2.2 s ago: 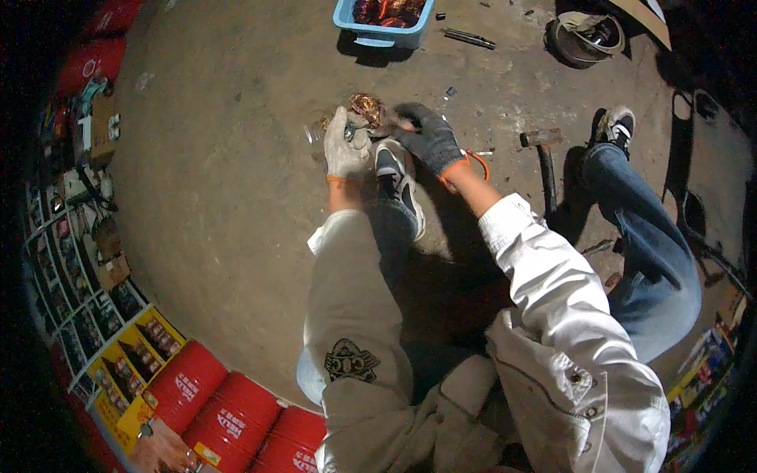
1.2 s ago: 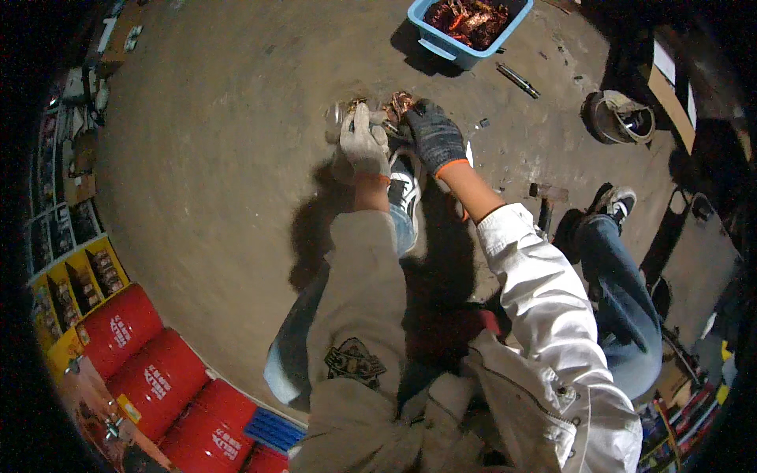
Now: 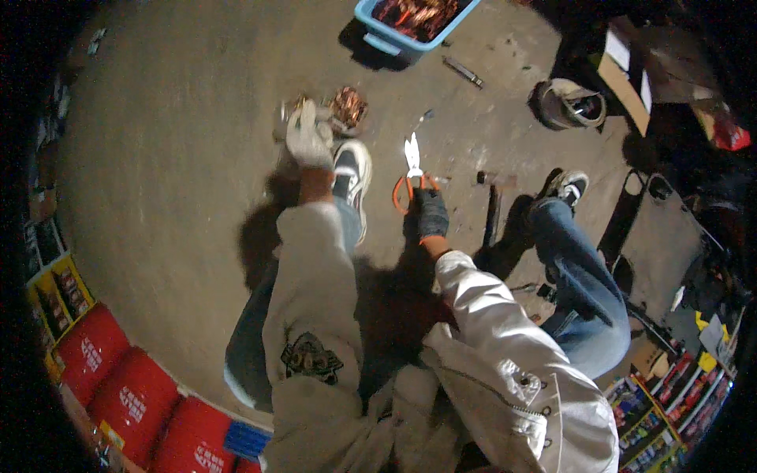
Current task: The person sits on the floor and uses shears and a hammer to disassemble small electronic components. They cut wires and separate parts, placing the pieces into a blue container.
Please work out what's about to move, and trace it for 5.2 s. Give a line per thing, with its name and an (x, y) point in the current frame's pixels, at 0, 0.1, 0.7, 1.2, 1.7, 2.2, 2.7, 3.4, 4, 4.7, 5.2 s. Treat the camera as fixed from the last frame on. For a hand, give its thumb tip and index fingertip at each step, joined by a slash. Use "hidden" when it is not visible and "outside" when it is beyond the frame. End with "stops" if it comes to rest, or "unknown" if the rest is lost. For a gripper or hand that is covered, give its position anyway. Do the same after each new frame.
small round metal and black plastic component: hidden hidden hidden (582, 360) (564, 336) (554, 350) (547, 365) (555, 368) (545, 354) (553, 357) (555, 357)
left hand: (311, 108)/(318, 110) (306, 113)/(321, 105) (447, 77)/(445, 67) (601, 387)/(641, 354) (580, 356)/(607, 323) (574, 354)/(596, 337) (559, 379)/(576, 331) (567, 369)/(584, 334) (548, 361)/(570, 333) (564, 365)/(577, 323) (564, 368)/(577, 332)
right hand: (416, 200)/(419, 186) (415, 202)/(420, 190) (547, 131)/(534, 110) (609, 336)/(583, 327) (606, 331)/(580, 311) (593, 336)/(592, 312) (566, 335)/(585, 321) (580, 366)/(609, 373) (577, 346)/(612, 328) (587, 358)/(608, 339) (590, 348)/(616, 337)

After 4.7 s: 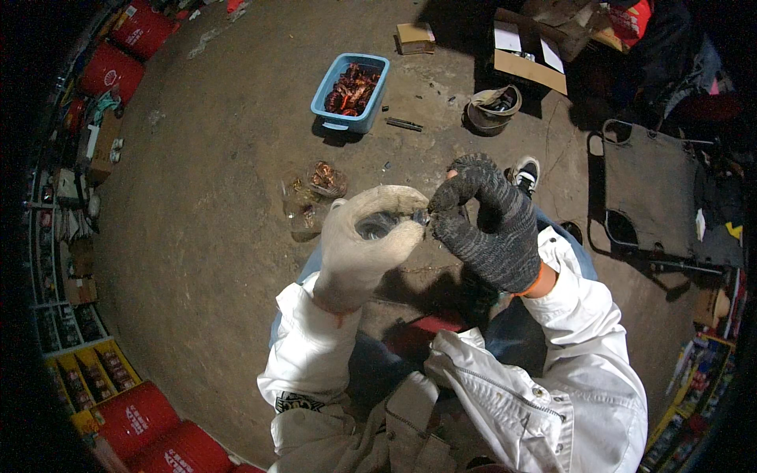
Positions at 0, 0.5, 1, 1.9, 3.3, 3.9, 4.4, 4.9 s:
small round metal and black plastic component: (396, 222) (404, 225) (406, 222) (399, 213) hidden (370, 196) (386, 193) (375, 161)
small copper wire piece: hidden hidden (436, 227) (443, 205) (329, 172) hidden hidden hidden
left hand: (415, 229)/(420, 204) (425, 236)/(433, 214) (423, 224)/(431, 204) (403, 206)/(411, 193) (236, 211)/(227, 197) (350, 179)/(373, 185) (364, 174)/(400, 161) (359, 159)/(380, 135)
right hand: (440, 223)/(443, 200) (442, 217)/(443, 193) (442, 235)/(438, 197) (451, 212)/(437, 194) (332, 192)/(338, 174) (379, 184)/(372, 171) (429, 192)/(440, 185) (392, 188)/(396, 193)

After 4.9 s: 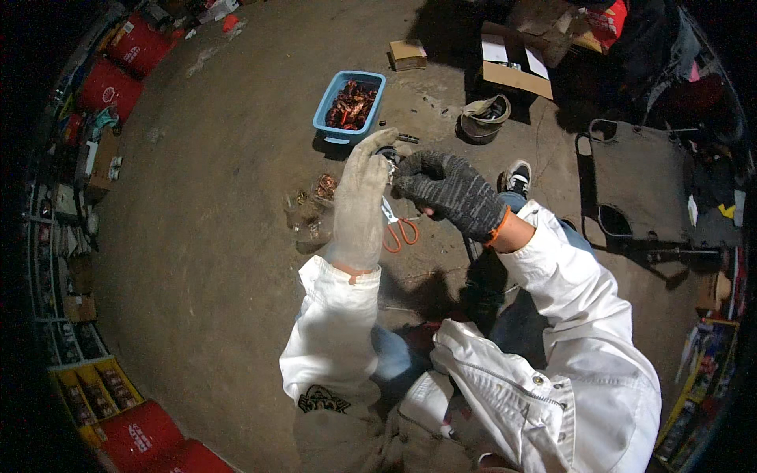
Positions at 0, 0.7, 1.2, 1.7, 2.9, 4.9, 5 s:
small round metal and black plastic component: (388, 162) (403, 186) (408, 182) (324, 157) (285, 186) (333, 135) (334, 133)
orange-handled shears: (394, 223) (394, 223) (394, 223) (394, 223) (380, 159) (409, 199) (410, 196)
left hand: (376, 159)/(391, 139) (390, 165)/(410, 172) (399, 171)/(406, 163) (304, 152)/(321, 137) (254, 183)/(280, 155) (307, 135)/(330, 119) (305, 133)/(327, 117)
right hand: (403, 185)/(406, 192) (424, 207)/(409, 203) (430, 192)/(413, 182) (422, 176)/(425, 174) (387, 165)/(380, 170) (436, 239)/(407, 237) (444, 214)/(415, 231)

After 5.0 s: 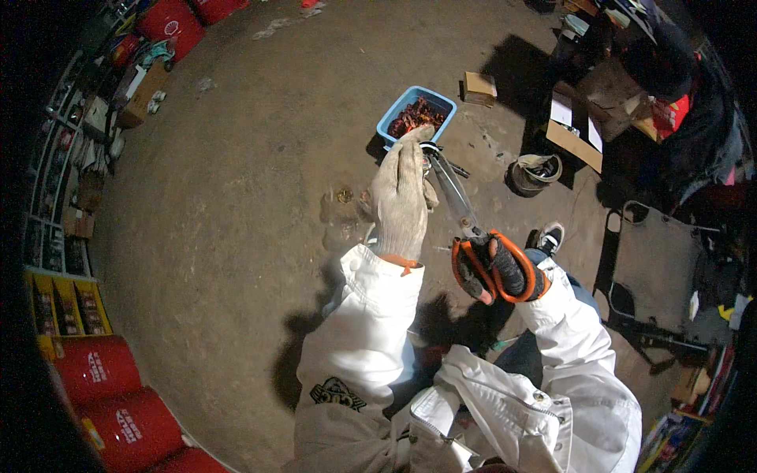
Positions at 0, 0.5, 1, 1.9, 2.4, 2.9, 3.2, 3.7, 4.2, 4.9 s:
small round metal and black plastic component: (428, 155) (432, 162) (443, 166) (445, 153) (433, 156) (434, 153) (432, 154) (424, 154) (415, 148) (399, 164)
orange-handled shears: (475, 235) (479, 250) (489, 239) (486, 234) (482, 236) (489, 228) (491, 229) (498, 226) (465, 295) (484, 326)
left hand: (402, 146)/(424, 136) (410, 153)/(425, 140) (419, 147)/(443, 138) (428, 146)/(443, 134) (413, 141)/(421, 140) (418, 142)/(426, 148) (413, 140)/(431, 143) (398, 142)/(419, 141) (396, 125)/(419, 130) (368, 150)/(408, 148)
right hand: (497, 260)/(463, 267) (483, 272)/(464, 276) (506, 259)/(474, 257) (491, 288)/(473, 256) (476, 255)/(489, 228) (479, 244)/(498, 214) (480, 256)/(481, 235) (491, 259)/(477, 234) (469, 307)/(474, 256) (469, 321)/(481, 279)

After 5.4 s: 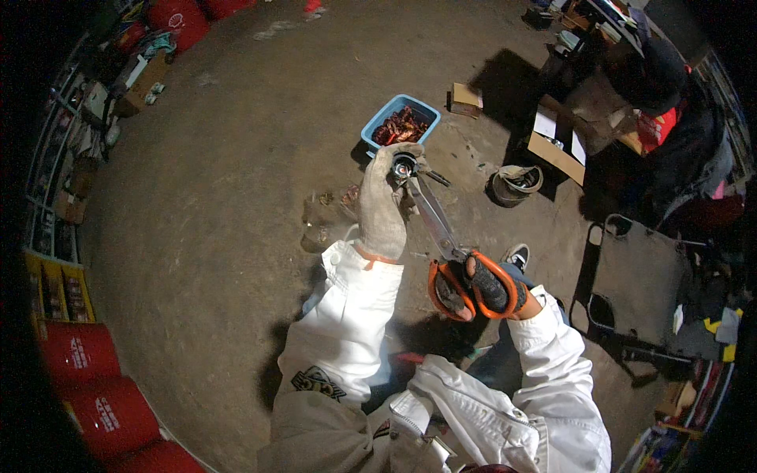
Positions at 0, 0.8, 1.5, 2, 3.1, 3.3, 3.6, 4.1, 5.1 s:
small round metal and black plastic component: (403, 168) (409, 171) (416, 168) (420, 163) (429, 164) stops
orange-handled shears: (455, 257) (450, 252) (455, 248) (456, 247) (463, 240) (462, 241) (460, 240) (464, 241) (457, 243)
left hand: (376, 151)/(410, 148) (387, 167)/(409, 158) (401, 168)/(410, 158) (407, 166)/(406, 152) (409, 163)/(409, 144) (409, 158)/(414, 146) (404, 150)/(425, 159) (415, 150)/(431, 151) (413, 147)/(433, 156)
right hand: (475, 271)/(455, 295) (473, 266)/(448, 281) (474, 273)/(453, 282) (458, 300)/(438, 263) (457, 251)/(459, 238) (458, 248)/(466, 235) (455, 256)/(459, 240) (458, 267)/(458, 269) (449, 264)/(436, 243)

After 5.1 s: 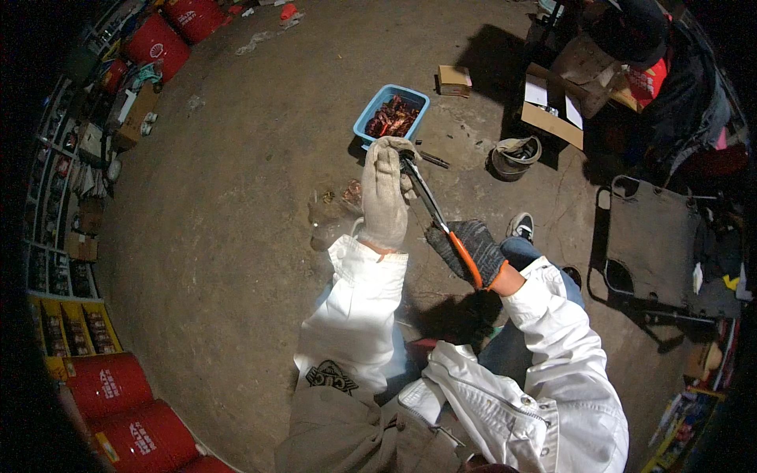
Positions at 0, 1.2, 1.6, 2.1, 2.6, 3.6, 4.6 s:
small round metal and black plastic component: (405, 161) (387, 163) (388, 162) (395, 157) (400, 156) (381, 175) (388, 165)
orange-handled shears: (448, 232) (442, 231) (441, 231) (439, 232) (439, 234) (418, 240) (423, 235)
left hand: (381, 146)/(405, 150) (360, 151)/(389, 156) (364, 149)/(392, 152) (376, 148)/(392, 147) (389, 148)/(391, 149) (360, 157)/(387, 169) (369, 143)/(392, 155)
right hand: (443, 253)/(428, 234) (436, 239)/(446, 231) (437, 257)/(438, 245) (444, 259)/(436, 249) (447, 275)/(434, 254) (439, 267)/(412, 252) (442, 214)/(429, 250)

